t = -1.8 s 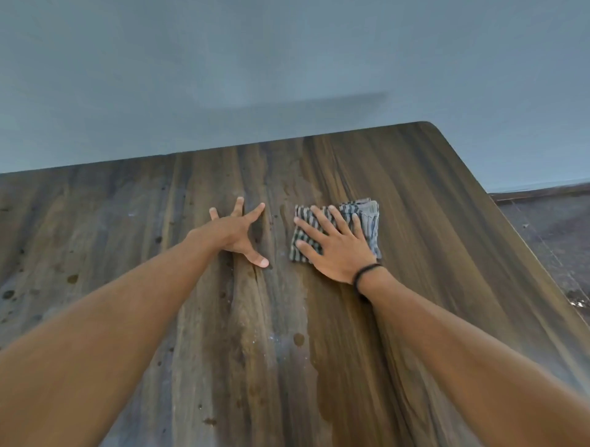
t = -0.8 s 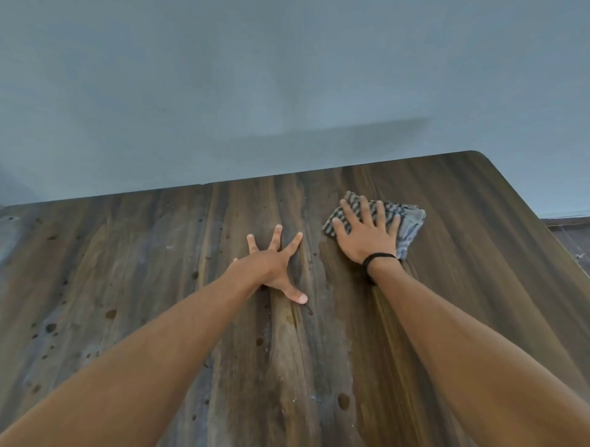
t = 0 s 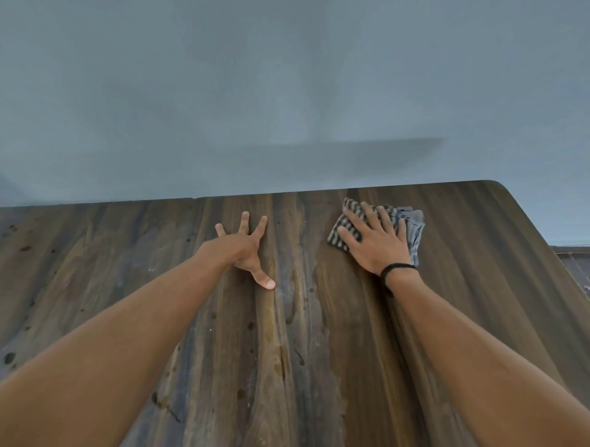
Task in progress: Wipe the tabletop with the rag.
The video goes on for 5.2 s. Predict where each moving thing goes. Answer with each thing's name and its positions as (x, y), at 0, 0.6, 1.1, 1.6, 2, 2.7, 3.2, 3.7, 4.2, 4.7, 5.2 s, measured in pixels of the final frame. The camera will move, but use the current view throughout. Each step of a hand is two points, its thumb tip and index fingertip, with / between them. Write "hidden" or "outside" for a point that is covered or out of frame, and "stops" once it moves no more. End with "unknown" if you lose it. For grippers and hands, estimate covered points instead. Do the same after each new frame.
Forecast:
grey striped rag: (378, 230) (368, 212) (354, 213) (324, 215) (334, 205) (337, 220) (347, 212) (328, 225) (322, 220) (308, 210) (299, 228)
left hand: (272, 287)/(262, 217) (271, 289)/(262, 217) (272, 289)/(262, 214) (273, 290)/(262, 214) (271, 290)/(261, 215) (272, 291)/(262, 216) (271, 290)/(261, 215) (251, 272)/(236, 206) (223, 267)/(207, 206) stops
right hand: (341, 228)/(345, 207) (334, 210)/(338, 191) (321, 216)/(320, 197) (291, 222)/(291, 200) (300, 205)/(301, 188) (305, 227)/(301, 205) (314, 212)/(316, 193) (296, 232)/(294, 209) (290, 222)/(293, 201) (273, 208)/(281, 189) (264, 234)/(267, 211)

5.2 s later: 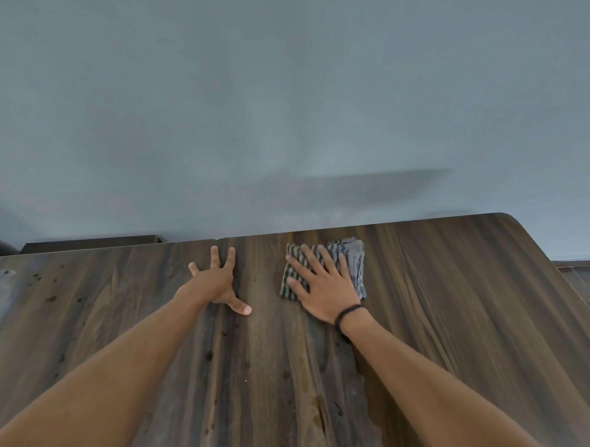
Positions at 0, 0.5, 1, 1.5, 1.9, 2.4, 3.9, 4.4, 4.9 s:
grey striped rag: (324, 269) (331, 280) (332, 256) (303, 251) (308, 266) (352, 294) (379, 353) (367, 389) (392, 392)
left hand: (250, 312)/(231, 248) (251, 312)/(231, 248) (251, 311)/(230, 246) (250, 312)/(231, 248) (250, 311)/(230, 248) (251, 310)/(228, 255) (271, 401)/(247, 311) (269, 405)/(247, 312) (270, 403)/(244, 322)
right hand: (290, 277)/(291, 251) (300, 285)/(301, 259) (300, 254)/(306, 232) (268, 250)/(274, 229) (275, 267)/(280, 243) (318, 294)/(320, 267) (339, 358)/(341, 320) (324, 405)/(321, 361) (349, 396)/(350, 352)

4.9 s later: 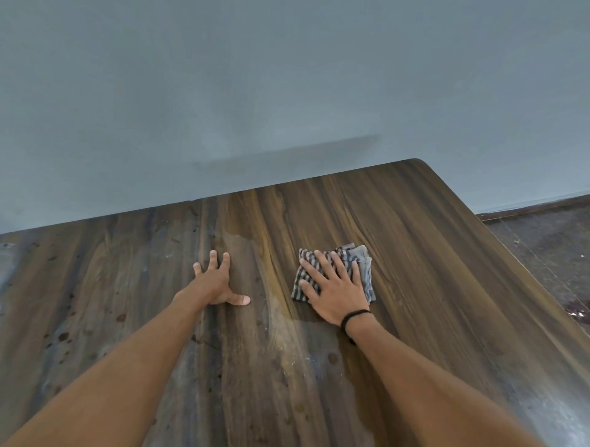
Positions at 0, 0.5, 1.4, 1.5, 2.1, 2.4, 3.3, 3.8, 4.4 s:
grey striped rag: (334, 274) (326, 322) (345, 404) (369, 410) outside outside outside outside (300, 372)
left hand: (248, 302)/(223, 254) (254, 350)/(232, 282) (268, 393)/(242, 313) (267, 403)/(243, 317) (266, 407)/(241, 321) (266, 408)/(242, 321) (217, 408)/(206, 322) stops
right hand: (303, 279)/(304, 255) (294, 339)/(288, 308) (304, 421)/(300, 376) (327, 419)/(321, 375) outside outside outside/(278, 427) outside (254, 384)/(258, 343)

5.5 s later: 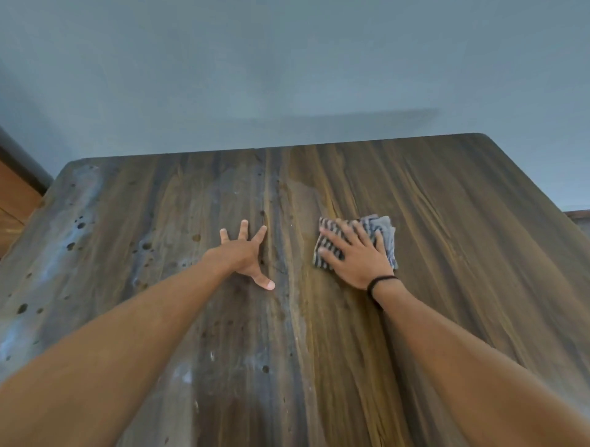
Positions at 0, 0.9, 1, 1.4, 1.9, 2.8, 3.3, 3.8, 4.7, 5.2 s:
grey striped rag: (356, 243) (336, 202) (330, 197) (311, 200) (302, 175) (289, 161) (302, 187) (310, 205) (314, 266) (316, 293)
left hand: (272, 291)/(261, 227) (261, 244)/(248, 192) (262, 244)/(247, 192) (261, 221)/(246, 175) (254, 209)/(244, 164) (255, 209)/(244, 163) (228, 228)/(229, 177) (231, 229)/(227, 181) (234, 305)/(222, 238) (237, 306)/(222, 248)
right hand: (321, 248)/(321, 226) (306, 208)/(304, 191) (298, 198)/(301, 182) (283, 206)/(283, 189) (273, 177)/(278, 163) (262, 163)/(266, 151) (274, 188)/(279, 172) (281, 207)/(282, 190) (280, 270)/(283, 244) (279, 297)/(281, 269)

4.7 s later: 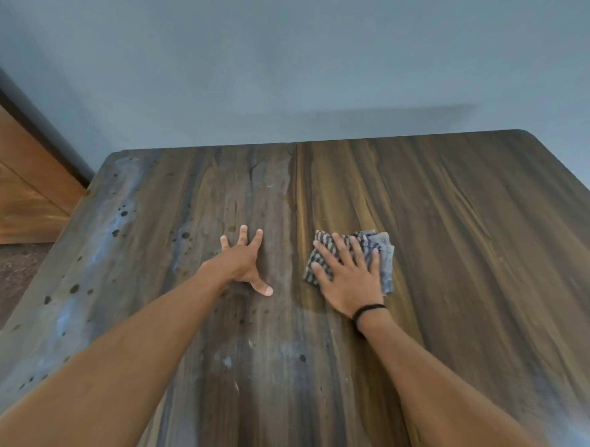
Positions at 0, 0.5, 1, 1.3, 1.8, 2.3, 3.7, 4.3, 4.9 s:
grey striped rag: (350, 261) (353, 289) (343, 329) (368, 326) (358, 370) (389, 413) (351, 367) (336, 322) (328, 276)
left hand: (269, 296)/(257, 230) (272, 297)/(256, 240) (261, 356)/(257, 271) (259, 356)/(256, 270) (259, 357)/(255, 272) (261, 356)/(256, 272) (260, 357)/(254, 273) (225, 348)/(235, 267) (223, 348)/(233, 267)
right hand: (316, 263)/(318, 238) (316, 290)/(317, 263) (302, 336)/(302, 301) (328, 331)/(325, 297) (317, 384)/(311, 342) (344, 429)/(338, 383) (306, 381)/(304, 338) (296, 329)/(298, 294) (289, 278)/(295, 250)

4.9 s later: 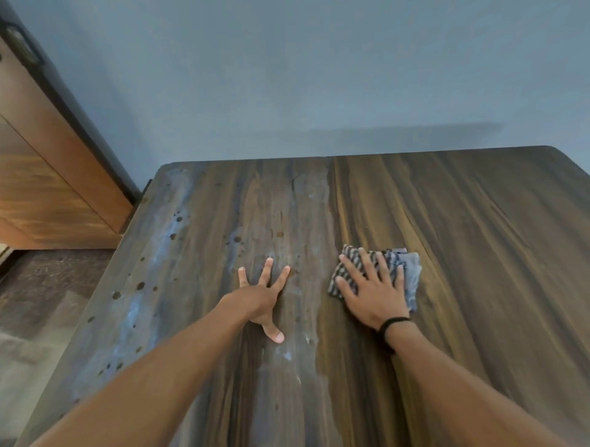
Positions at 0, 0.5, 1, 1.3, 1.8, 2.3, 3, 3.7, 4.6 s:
grey striped rag: (376, 277) (364, 261) (350, 243) (343, 229) (342, 195) (341, 175) (322, 170) (325, 186) (319, 180)
left hand: (280, 342)/(285, 268) (292, 294)/(284, 230) (293, 260)/(282, 207) (290, 249)/(284, 200) (280, 216)/(275, 174) stops
right hand: (339, 279)/(342, 254) (333, 268)/(329, 245) (320, 251)/(317, 230) (315, 237)/(312, 217) (312, 196)/(315, 181) (315, 177)/(316, 165) (298, 173)/(301, 160) (309, 183)/(328, 173) (301, 177)/(306, 160)

